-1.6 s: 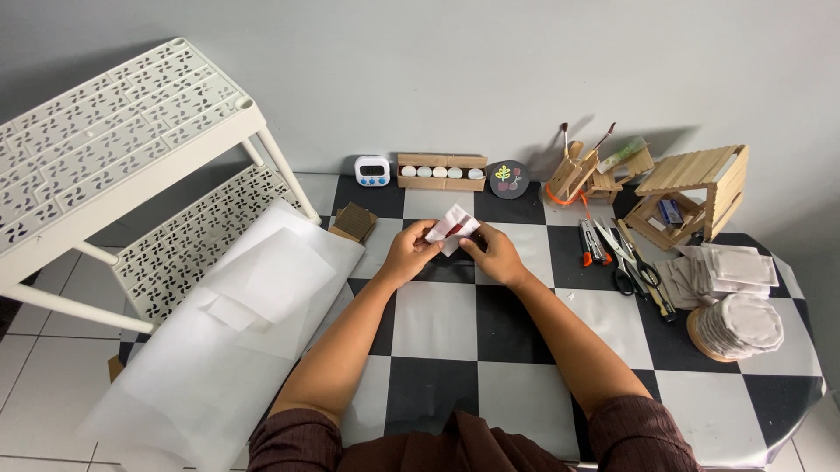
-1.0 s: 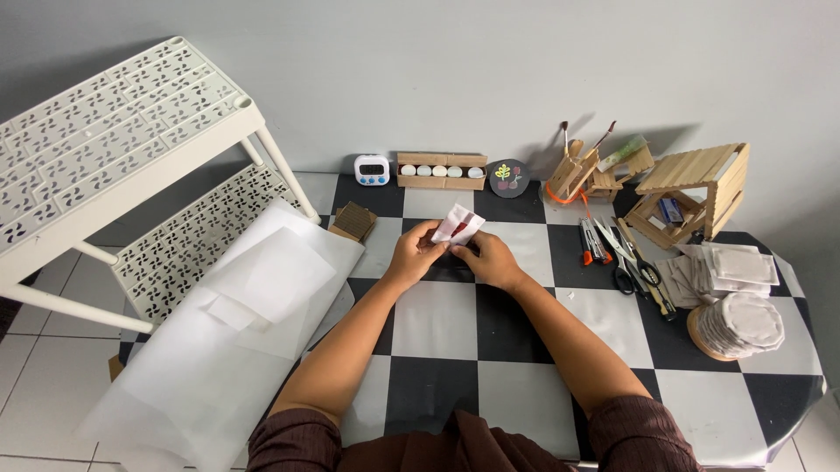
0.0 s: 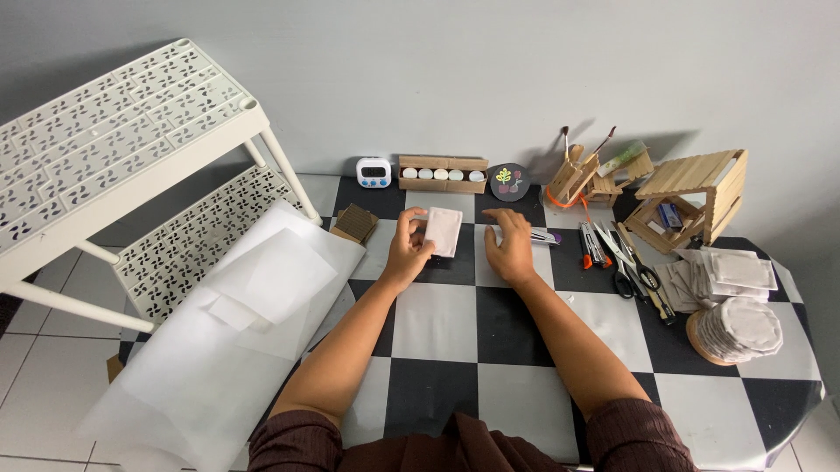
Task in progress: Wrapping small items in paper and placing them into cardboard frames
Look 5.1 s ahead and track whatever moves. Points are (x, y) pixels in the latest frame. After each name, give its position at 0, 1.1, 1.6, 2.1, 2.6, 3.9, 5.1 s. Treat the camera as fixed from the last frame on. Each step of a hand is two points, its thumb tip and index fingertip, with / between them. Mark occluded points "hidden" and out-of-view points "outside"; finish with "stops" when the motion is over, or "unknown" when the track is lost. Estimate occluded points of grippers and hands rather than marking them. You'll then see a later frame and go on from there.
small paper-wrapped rectangular packet: (442, 232) (456, 235) (460, 235) (618, 229) (761, 273) (764, 275) (738, 287)
left hand: (431, 245)/(425, 217) (437, 232)/(436, 224) (442, 231)/(442, 222) (580, 234)/(590, 202) (729, 269)/(734, 261) (716, 292)/(750, 267) (463, 258)/(462, 219)
right hand: (492, 230)/(483, 215) (471, 234)/(470, 235) (476, 223)/(471, 230) (640, 236)/(648, 215) (766, 287)/(782, 279) (754, 277)/(783, 271) (447, 249)/(442, 224)

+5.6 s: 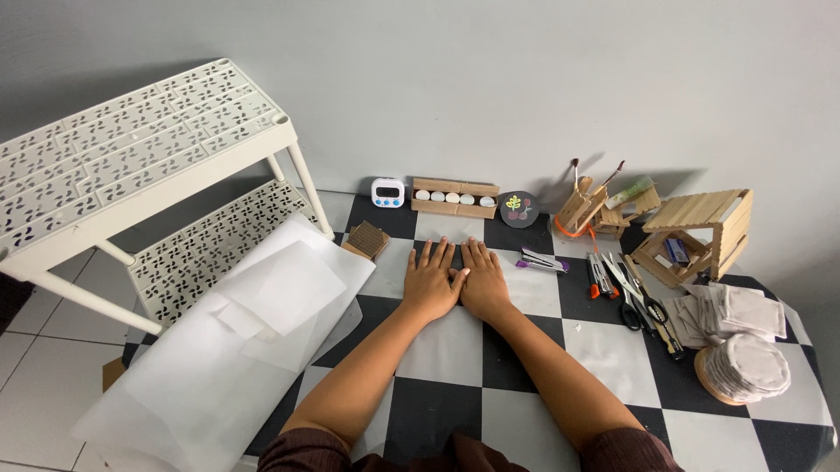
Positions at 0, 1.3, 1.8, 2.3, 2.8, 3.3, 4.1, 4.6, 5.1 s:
small white paper sheet: (286, 287) (286, 287) (285, 282) (300, 257) (457, 266) (475, 274) stops
curled white paper scrap: hidden hidden hidden hidden (352, 223) (384, 242) (336, 225) (316, 281) (298, 283)
left hand: (468, 270)/(452, 247) (287, 280)/(268, 260) (296, 276)/(294, 260) (274, 244)/(283, 231) (420, 277)/(433, 284) (377, 256)/(379, 234) (316, 233)/(325, 223) (323, 306)/(304, 268) (368, 255)/(353, 233)
right hand: (449, 272)/(463, 247) (365, 288)/(364, 282) (339, 278)/(339, 263) (406, 263)/(397, 263) (473, 239)/(460, 233) (488, 272)/(488, 248) (491, 270)/(488, 249) (492, 272)/(492, 245) (494, 272)/(496, 242)

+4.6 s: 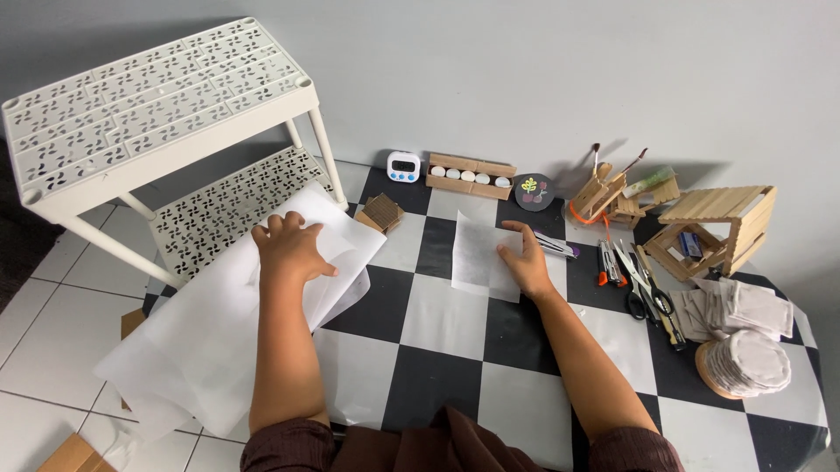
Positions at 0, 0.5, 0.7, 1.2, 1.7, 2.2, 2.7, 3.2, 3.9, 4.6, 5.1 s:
small white paper sheet: (486, 254) (485, 251) (486, 251) (486, 253) (482, 248) (481, 248) (479, 248) (470, 236) (467, 239) (487, 239) (477, 244)
brown corrugated cardboard square: (382, 210) (384, 210) (384, 207) (382, 202) (446, 218) (479, 243) (479, 247) (468, 238) (469, 239) (487, 236) (478, 237)
left hand: (335, 269)/(318, 231) (380, 224)/(367, 202) (380, 222)/(366, 196) (373, 215)/(363, 199) (441, 227)/(430, 206) (477, 250)/(462, 235) (474, 247)/(467, 233) (464, 235)/(455, 221) (463, 237)/(452, 215) (470, 239)/(471, 224) (473, 241)/(465, 240)
right hand: (501, 249)/(503, 223) (504, 249)/(508, 220) (507, 249)/(510, 223) (503, 249)/(506, 222) (509, 244)/(511, 223) (503, 238)/(504, 227) (481, 253)/(492, 231) (488, 246)/(491, 235) (494, 244)/(493, 240) (502, 239)/(513, 233) (493, 245)/(503, 237)

